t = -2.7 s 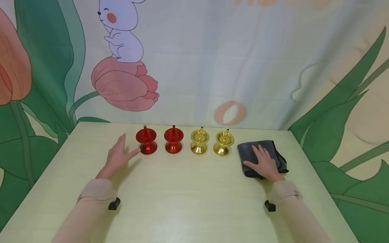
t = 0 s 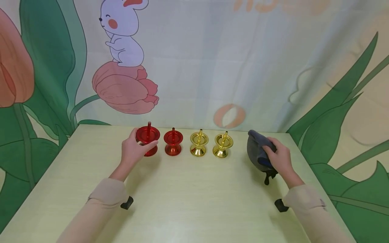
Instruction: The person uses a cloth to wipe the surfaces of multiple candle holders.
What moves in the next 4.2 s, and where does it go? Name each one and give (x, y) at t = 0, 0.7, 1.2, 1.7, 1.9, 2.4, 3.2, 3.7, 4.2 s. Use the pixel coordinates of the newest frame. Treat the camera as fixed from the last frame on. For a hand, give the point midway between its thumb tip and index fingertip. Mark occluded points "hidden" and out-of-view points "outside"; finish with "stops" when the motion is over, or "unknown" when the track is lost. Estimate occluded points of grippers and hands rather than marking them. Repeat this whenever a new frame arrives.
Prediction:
red metal candle holder: (148, 139) (162, 146) (173, 155) (185, 162) (187, 163) (185, 168) (183, 166) (185, 168) (186, 166)
dark gray cleaning cloth: (260, 153) (240, 154) (229, 155) (215, 160) (212, 163) (207, 168) (204, 168) (207, 173) (209, 180)
left hand: (154, 133) (168, 142) (179, 152) (188, 159) (190, 161) (190, 161) (190, 162) (191, 164) (194, 164)
right hand: (258, 140) (240, 139) (230, 140) (214, 141) (207, 144) (201, 157) (195, 163) stops

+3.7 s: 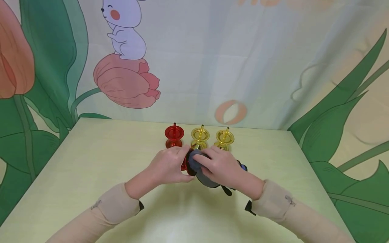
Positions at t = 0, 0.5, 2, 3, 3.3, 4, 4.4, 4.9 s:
right hand: (197, 159) (199, 160) (200, 155) (198, 158) (198, 160) (204, 149) (207, 146) (197, 153)

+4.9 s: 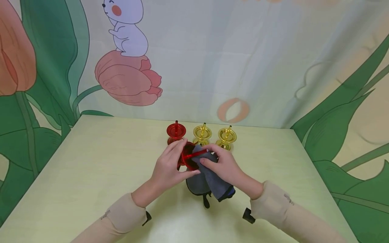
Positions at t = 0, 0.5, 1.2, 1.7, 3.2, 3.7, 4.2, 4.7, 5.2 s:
red metal candle holder: (187, 157) (186, 158) (189, 166) (190, 166) (190, 159) (191, 157) (189, 155) (189, 162) (189, 156)
left hand: (194, 154) (193, 156) (198, 161) (196, 155) (198, 156) (195, 149) stops

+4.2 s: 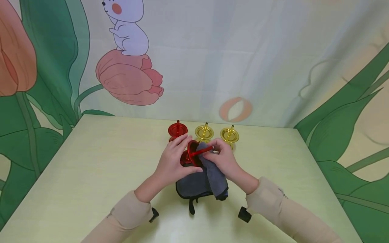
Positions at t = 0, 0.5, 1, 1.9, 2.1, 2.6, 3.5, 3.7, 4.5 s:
red metal candle holder: (190, 156) (191, 162) (190, 156) (192, 159) (191, 159) (193, 168) (182, 149) (182, 149) (193, 159)
dark gray cleaning cloth: (205, 175) (208, 179) (205, 176) (209, 176) (208, 177) (212, 167) (200, 168) (199, 168) (209, 173)
left hand: (197, 152) (195, 151) (197, 152) (197, 153) (198, 155) (198, 159) (181, 140) (181, 141) (191, 144)

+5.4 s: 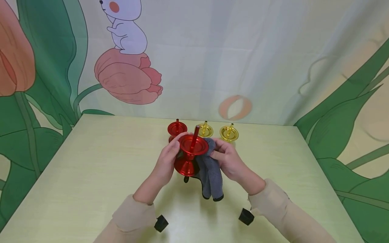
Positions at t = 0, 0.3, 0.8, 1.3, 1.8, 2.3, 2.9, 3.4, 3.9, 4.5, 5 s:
red metal candle holder: (191, 152) (192, 151) (191, 149) (196, 150) (194, 149) (194, 148) (190, 149) (192, 160) (173, 145) (158, 137) (151, 131)
left hand: (186, 136) (185, 135) (192, 140) (192, 139) (193, 138) (188, 135) (192, 138) (193, 145) (174, 136) (160, 127) (154, 123)
right hand: (205, 147) (205, 146) (204, 147) (208, 146) (207, 146) (208, 145) (206, 147) (205, 150) (209, 153) (215, 155) (216, 155)

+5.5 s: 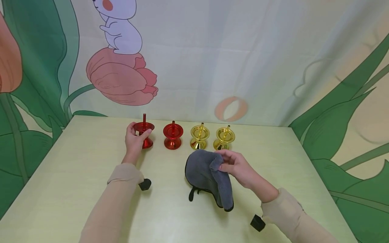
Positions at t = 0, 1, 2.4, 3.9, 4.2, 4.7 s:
red metal candle holder: (173, 136) (173, 136) (176, 135) (189, 154) (194, 159) (196, 160)
dark gray cleaning cloth: (210, 175) (211, 176) (219, 171) (220, 159) (214, 155) (212, 157)
left hand: (147, 125) (145, 122) (177, 130) (191, 148) (195, 152) (197, 152)
right hand: (214, 158) (214, 157) (223, 155) (224, 140) (217, 138) (208, 143)

